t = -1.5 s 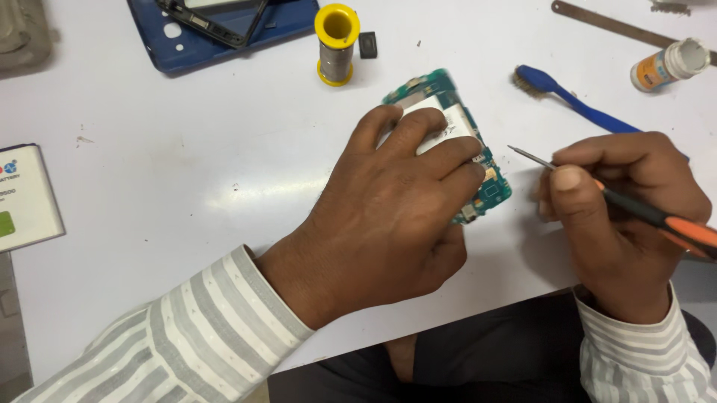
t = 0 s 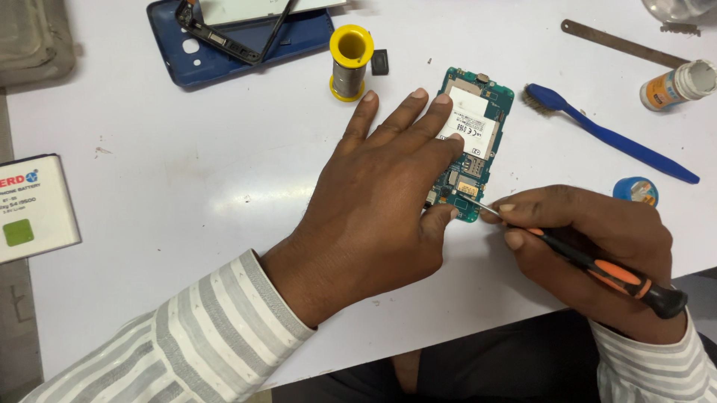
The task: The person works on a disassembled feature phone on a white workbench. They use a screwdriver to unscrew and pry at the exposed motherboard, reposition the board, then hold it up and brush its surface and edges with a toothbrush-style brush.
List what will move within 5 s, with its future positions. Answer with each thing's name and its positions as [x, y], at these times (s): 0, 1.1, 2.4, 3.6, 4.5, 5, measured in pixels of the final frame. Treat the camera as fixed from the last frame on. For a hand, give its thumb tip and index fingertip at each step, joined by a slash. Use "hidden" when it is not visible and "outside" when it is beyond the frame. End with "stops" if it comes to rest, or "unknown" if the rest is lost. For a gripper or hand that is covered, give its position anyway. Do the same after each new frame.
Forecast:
green phone motherboard: [469, 143] [459, 141] [459, 132] [460, 135] stops
orange and black screwdriver: [577, 259] [559, 278] [523, 277] [544, 274] stops
left hand: [440, 218]/[454, 146] [458, 219]/[453, 145] [454, 206]/[452, 138] [457, 210]/[452, 142] stops
right hand: [514, 235]/[512, 212] [499, 242]/[513, 227] [479, 240]/[490, 228] [493, 236]/[507, 221] [499, 237]/[512, 225] [498, 237]/[515, 223]

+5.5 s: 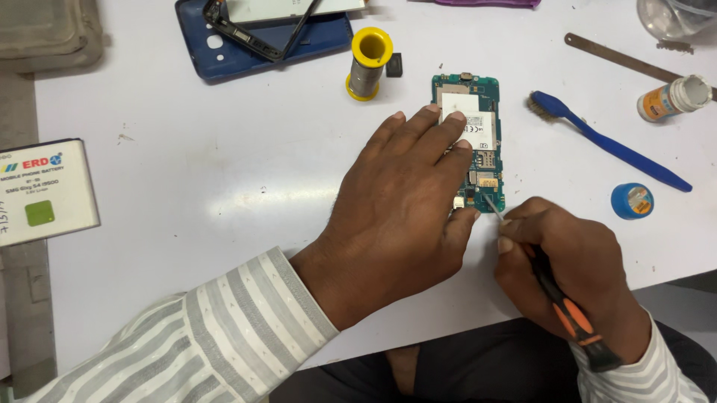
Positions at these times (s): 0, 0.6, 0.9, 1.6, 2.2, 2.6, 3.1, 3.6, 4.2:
green phone motherboard: [468, 143] [469, 144] [470, 144] [472, 144] [472, 143] [474, 141] [467, 211] [479, 120] [462, 159]
orange and black screwdriver: [547, 282] [546, 282] [552, 283] [554, 282] [541, 277] [554, 277] [627, 256] [659, 252] [645, 247]
left hand: [466, 216]/[461, 147] [467, 216]/[463, 147] [468, 216]/[463, 147] [472, 217]/[468, 148] [471, 213]/[469, 147] [478, 212]/[470, 145] [441, 241]/[495, 154] [458, 161]/[481, 134] [453, 157]/[461, 117]
right hand: [501, 243]/[515, 231] [498, 243]/[517, 232] [502, 242]/[519, 231] [506, 242]/[521, 231] [496, 243]/[510, 230] [507, 239]/[522, 228] [577, 204]/[588, 201] [616, 193]/[629, 190] [604, 191]/[611, 188]

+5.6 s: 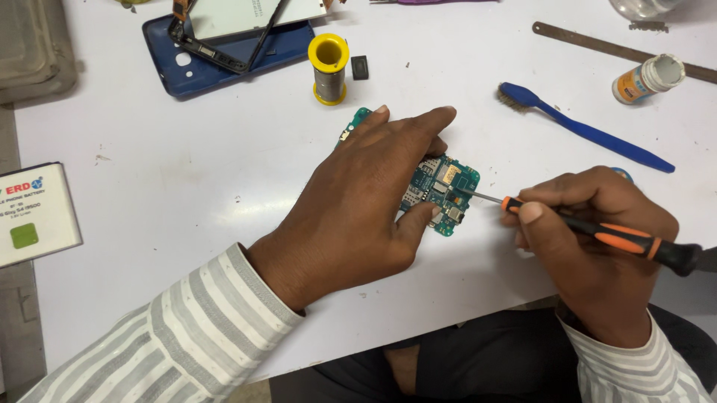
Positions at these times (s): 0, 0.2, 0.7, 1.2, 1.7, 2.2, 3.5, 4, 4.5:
green phone motherboard: [409, 172] [409, 172] [409, 171] [408, 171] [406, 170] [408, 171] [419, 166] [454, 153] [455, 154]
orange and black screwdriver: [583, 226] [572, 230] [569, 235] [569, 233] [567, 226] [568, 231] [576, 224] [601, 217] [593, 220]
left hand: [426, 213]/[448, 114] [430, 214]/[447, 117] [431, 213]/[447, 116] [430, 213]/[447, 116] [426, 210]/[448, 123] [430, 212]/[449, 123] [433, 233]/[467, 129] [420, 215]/[442, 106] [424, 215]/[434, 101]
right hand: [528, 198]/[533, 194] [521, 206]/[527, 201] [522, 203]/[529, 209] [525, 203]/[532, 209] [520, 198]/[524, 204] [523, 202]/[532, 210] [530, 196]/[543, 173] [538, 192]/[539, 181] [536, 196]/[541, 184]

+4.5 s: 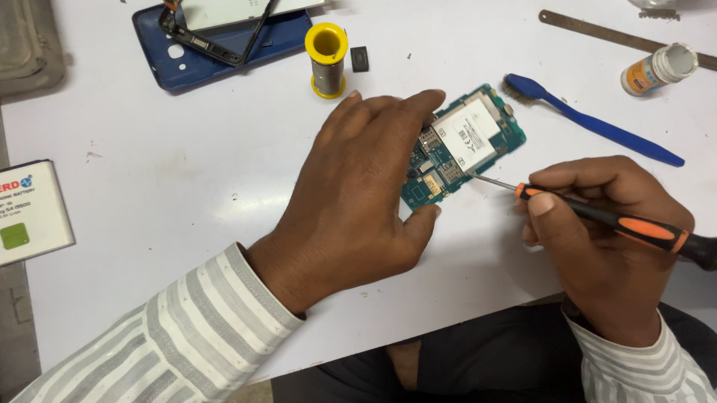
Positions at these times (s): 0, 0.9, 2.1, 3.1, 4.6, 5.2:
green phone motherboard: [457, 148] [463, 161] [463, 163] [463, 161] [447, 135] [448, 138]
orange and black screwdriver: [599, 215] [589, 227] [572, 230] [588, 224] [554, 230] [569, 240]
left hand: [425, 211]/[435, 92] [418, 207]/[456, 92] [422, 211]/[454, 98] [385, 204]/[444, 109] [414, 204]/[441, 136] [402, 209]/[441, 134]
right hand: [540, 190]/[546, 178] [522, 207]/[528, 198] [505, 213]/[516, 196] [523, 197]/[532, 181] [497, 217]/[511, 196] [512, 215]/[522, 202]

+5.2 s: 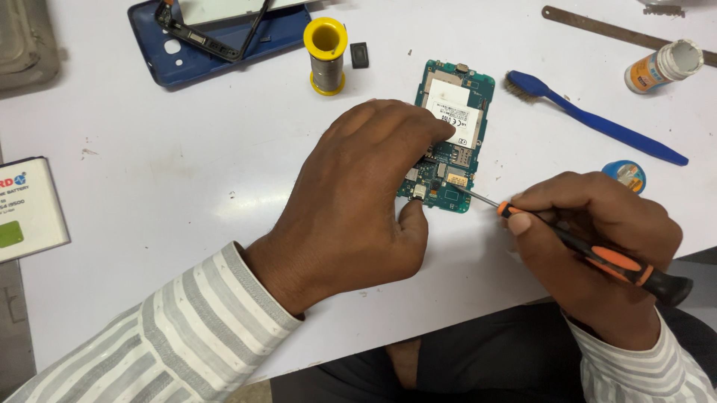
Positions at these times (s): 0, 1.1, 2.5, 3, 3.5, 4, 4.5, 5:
green phone motherboard: [449, 135] [449, 136] [446, 135] [446, 135] [445, 135] [447, 136] [447, 178] [465, 191]
orange and black screwdriver: [571, 240] [557, 244] [567, 252] [577, 257] [589, 261] [583, 257] [611, 248] [619, 239]
left hand: [402, 207]/[443, 132] [398, 203]/[419, 175] [408, 201]/[412, 201] [407, 203]/[415, 197] [396, 190]/[419, 134] [395, 185]/[417, 108] [393, 205]/[448, 143] [427, 236]/[475, 145]
right hand: [514, 214]/[524, 201] [504, 224]/[515, 203] [507, 221]/[518, 212] [517, 225]/[527, 217] [525, 224]/[536, 216] [520, 222]/[528, 214] [558, 201]/[568, 202] [585, 190]/[598, 194]

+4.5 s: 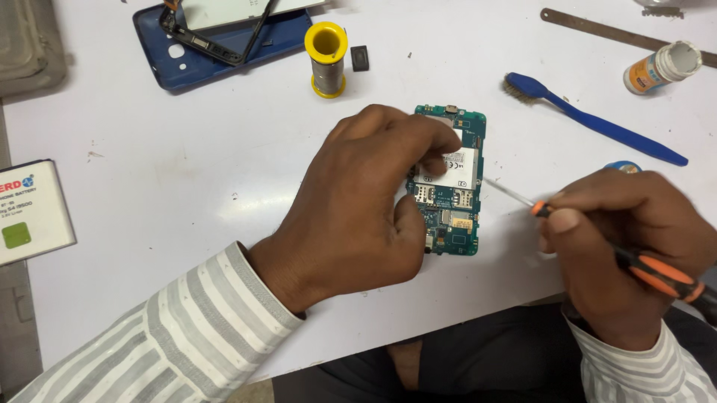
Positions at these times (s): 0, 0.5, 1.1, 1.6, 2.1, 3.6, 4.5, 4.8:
green phone motherboard: [446, 179] [463, 192] [452, 188] [440, 175] [436, 180] stops
orange and black screwdriver: [611, 249] [619, 240] [619, 240] [593, 235] [556, 234] [545, 233] [538, 228] [538, 230]
left hand: [393, 206]/[447, 145] [427, 237]/[473, 147] [436, 229]/[455, 116] [442, 224]/[430, 129] [442, 227]/[417, 145] stops
right hand: [557, 202]/[567, 202] [584, 191]/[597, 195] [591, 194]/[602, 198] [546, 197]/[565, 187] [515, 207]/[526, 192] [505, 212]/[519, 195] [501, 211]/[514, 193] [500, 212]/[511, 191]

